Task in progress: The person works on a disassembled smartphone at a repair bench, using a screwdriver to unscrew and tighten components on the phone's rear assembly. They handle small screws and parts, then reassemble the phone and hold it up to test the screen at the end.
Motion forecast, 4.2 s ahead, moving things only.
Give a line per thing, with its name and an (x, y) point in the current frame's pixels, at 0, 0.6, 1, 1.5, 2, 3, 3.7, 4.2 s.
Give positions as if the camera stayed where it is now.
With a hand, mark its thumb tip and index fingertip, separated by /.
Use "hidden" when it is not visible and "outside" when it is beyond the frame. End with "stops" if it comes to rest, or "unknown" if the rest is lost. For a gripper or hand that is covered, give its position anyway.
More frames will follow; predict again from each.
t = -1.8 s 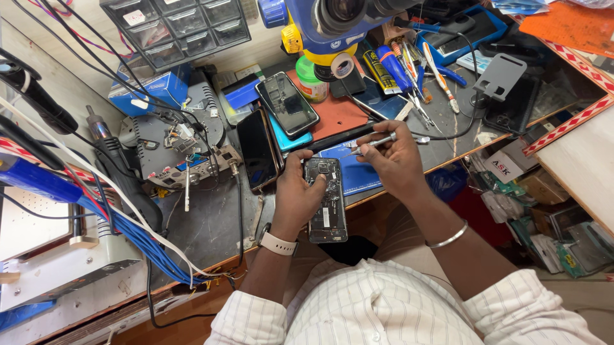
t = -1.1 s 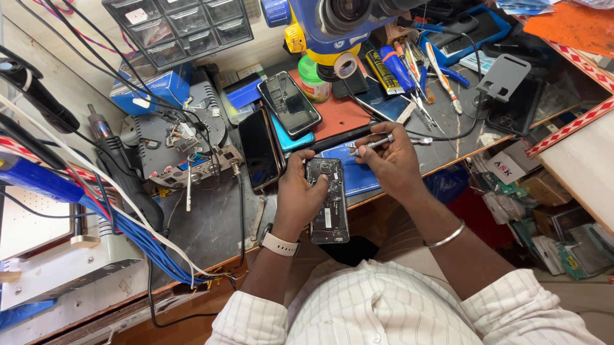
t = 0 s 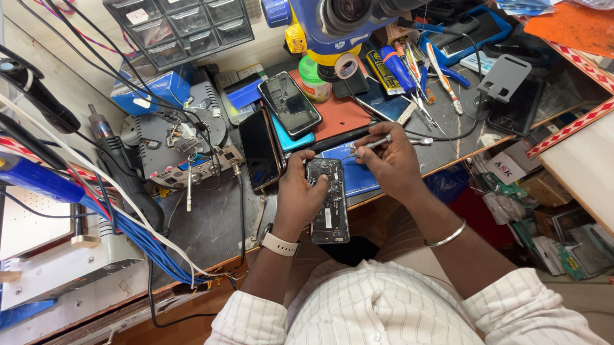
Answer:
silver precision screwdriver: (371, 146) (356, 146) (356, 145) (354, 145) (351, 148) (383, 163) stops
right hand: (360, 149)/(370, 131) (347, 156)/(351, 127) (346, 159)/(350, 130) (341, 156)/(351, 125) (343, 159)/(349, 129) (377, 168)/(385, 149) stops

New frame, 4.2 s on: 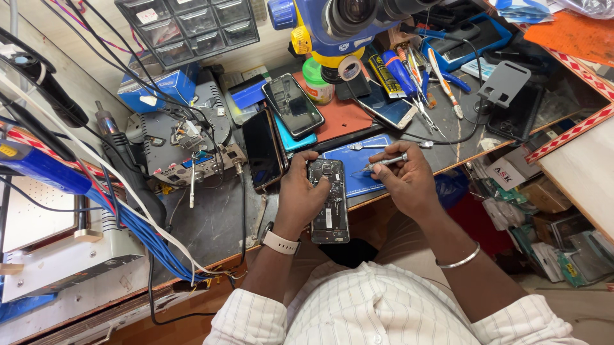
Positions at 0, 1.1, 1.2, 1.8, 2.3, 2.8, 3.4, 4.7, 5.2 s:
silver precision screwdriver: (385, 163) (364, 152) (354, 151) (353, 154) (356, 153) (357, 152) (356, 153) (318, 156) (316, 157)
left hand: (325, 177)/(315, 156) (324, 179)/(311, 153) (324, 177)/(312, 157) (321, 168)/(322, 169) (322, 167)/(322, 170) (323, 167)/(323, 169) (327, 172)/(322, 167) (323, 177)/(310, 155) (321, 176)/(308, 155)
right hand: (378, 167)/(386, 150) (358, 158)/(367, 140) (349, 158)/(357, 140) (347, 160)/(357, 141) (349, 161)/(360, 141) (352, 158)/(360, 139) (352, 157)/(360, 139) (317, 167)/(316, 139) (312, 163)/(313, 137)

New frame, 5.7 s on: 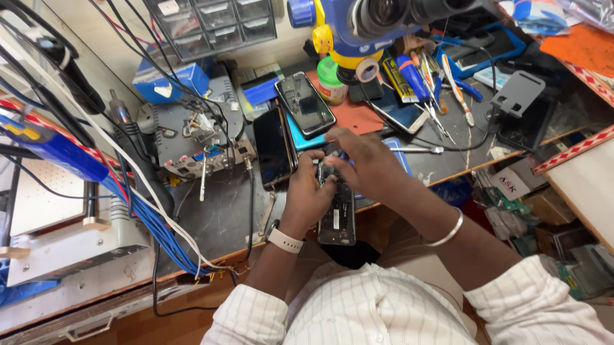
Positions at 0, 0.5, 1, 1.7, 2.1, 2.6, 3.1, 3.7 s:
black smartphone with back cover removed: (337, 202) (337, 203) (338, 204) (341, 194) (352, 188) (379, 188) (379, 187) (355, 188)
silver precision screwdriver: (332, 156) (331, 154) (341, 155) (359, 126) (352, 128) stops
left hand: (334, 178)/(321, 154) (333, 179)/(322, 156) (332, 178)/(323, 154) (326, 172)/(319, 148) (338, 175)/(343, 155) (338, 172)/(345, 156) (339, 172)/(343, 161) (154, 275)/(146, 274)
right hand: (323, 163)/(328, 137) (325, 165)/(332, 137) (342, 155)/(347, 145) (368, 155)/(373, 141) (360, 185)/(352, 175) (388, 167)/(350, 172) (394, 167)/(355, 172) (359, 173)/(339, 182)

